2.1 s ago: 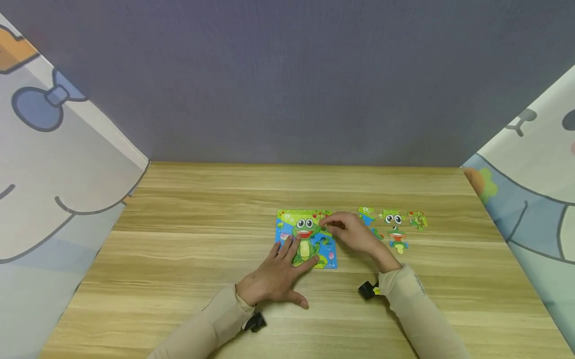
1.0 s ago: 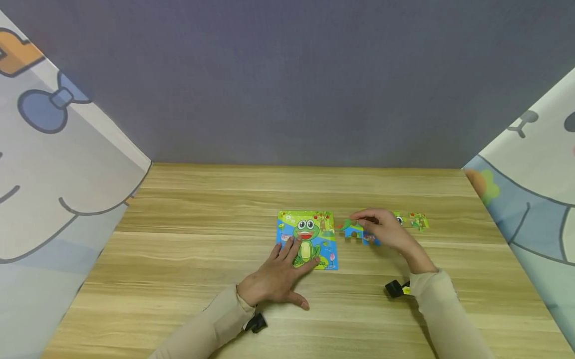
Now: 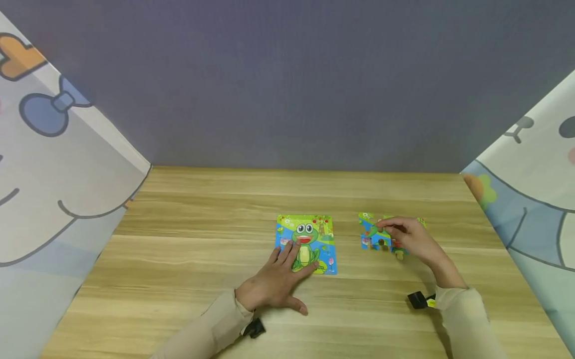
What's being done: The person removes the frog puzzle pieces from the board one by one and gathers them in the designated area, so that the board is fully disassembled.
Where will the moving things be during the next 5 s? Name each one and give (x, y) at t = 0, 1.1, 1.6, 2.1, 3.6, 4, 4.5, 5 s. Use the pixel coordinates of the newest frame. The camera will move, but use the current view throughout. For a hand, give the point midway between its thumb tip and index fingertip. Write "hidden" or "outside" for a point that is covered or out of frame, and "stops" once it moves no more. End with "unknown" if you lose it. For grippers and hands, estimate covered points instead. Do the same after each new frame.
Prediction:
blue and green side-edge puzzle piece: (381, 240) (408, 241) (418, 244) (425, 247) stops
right hand: (385, 229) (417, 233) (428, 237) (431, 240) (435, 240) (431, 237) (388, 232) (332, 235)

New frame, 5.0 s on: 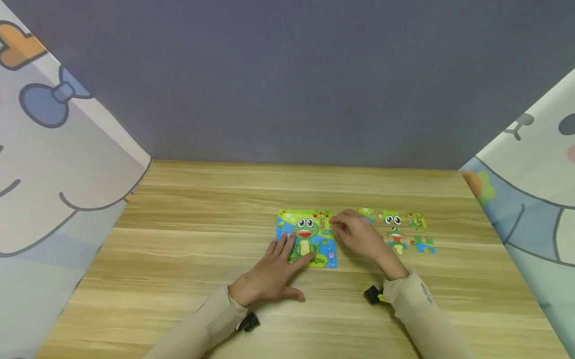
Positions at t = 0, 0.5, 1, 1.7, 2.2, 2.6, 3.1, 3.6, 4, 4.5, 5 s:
corner puzzle piece with pink lotus and lily pad on its right: hidden (286, 253) (286, 253) (286, 253) (285, 255) (285, 255) (285, 254) (285, 252) (286, 251) (291, 247) (305, 248)
left hand: (309, 281) (299, 285) (292, 289) (288, 291) unknown
right hand: (333, 230) (306, 235) (292, 242) (286, 248) (284, 249) (284, 249) (284, 249) (285, 246) (285, 243) (293, 237) (307, 234)

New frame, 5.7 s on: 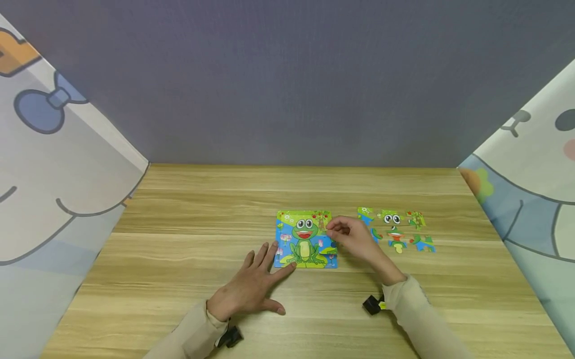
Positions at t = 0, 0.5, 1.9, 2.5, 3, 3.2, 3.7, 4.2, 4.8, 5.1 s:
corner puzzle piece with pink lotus and lily pad on its right: (326, 247) (339, 246) (374, 260) stops
right hand: (328, 235) (340, 236) (377, 252) (377, 253) (377, 252) (377, 252) (380, 248) (367, 241) (334, 240) (320, 242)

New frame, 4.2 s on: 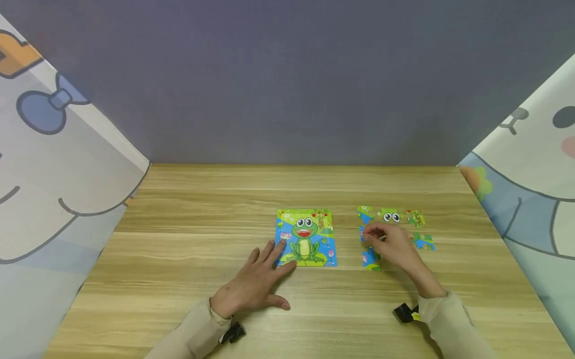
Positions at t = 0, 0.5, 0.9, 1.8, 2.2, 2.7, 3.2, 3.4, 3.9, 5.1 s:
puzzle piece with frog belly and legs: (305, 254) (305, 254) (305, 254) (305, 254) (304, 254) (304, 254) (304, 254) (305, 253) (306, 251) (322, 243)
right hand: (366, 239) (334, 239) (319, 240) (307, 254) (307, 255) (307, 255) (306, 253) (308, 252) (312, 253) (332, 242)

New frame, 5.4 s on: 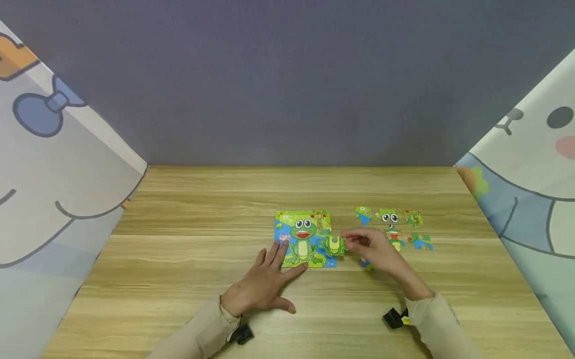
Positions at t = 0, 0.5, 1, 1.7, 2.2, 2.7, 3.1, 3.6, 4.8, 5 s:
puzzle piece with frog belly and legs: (334, 245) (357, 252) (379, 256) (402, 263) stops
right hand: (346, 245) (371, 250) (395, 254) (419, 262) (415, 262) (416, 263) (410, 255) (367, 243) (320, 253) (318, 252)

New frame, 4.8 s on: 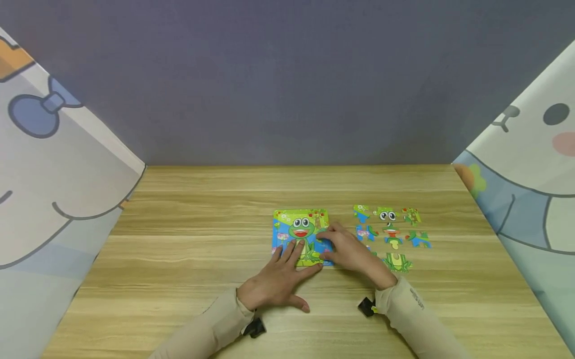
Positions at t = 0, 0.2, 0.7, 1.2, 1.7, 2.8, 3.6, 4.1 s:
corner puzzle piece with pink lotus and lily pad on its left: (322, 255) (322, 254) (322, 254) (323, 254) (324, 249) (376, 245) (426, 258) hidden
right hand: (318, 251) (316, 251) (317, 253) (319, 249) (323, 241) (385, 239) (436, 252) unknown

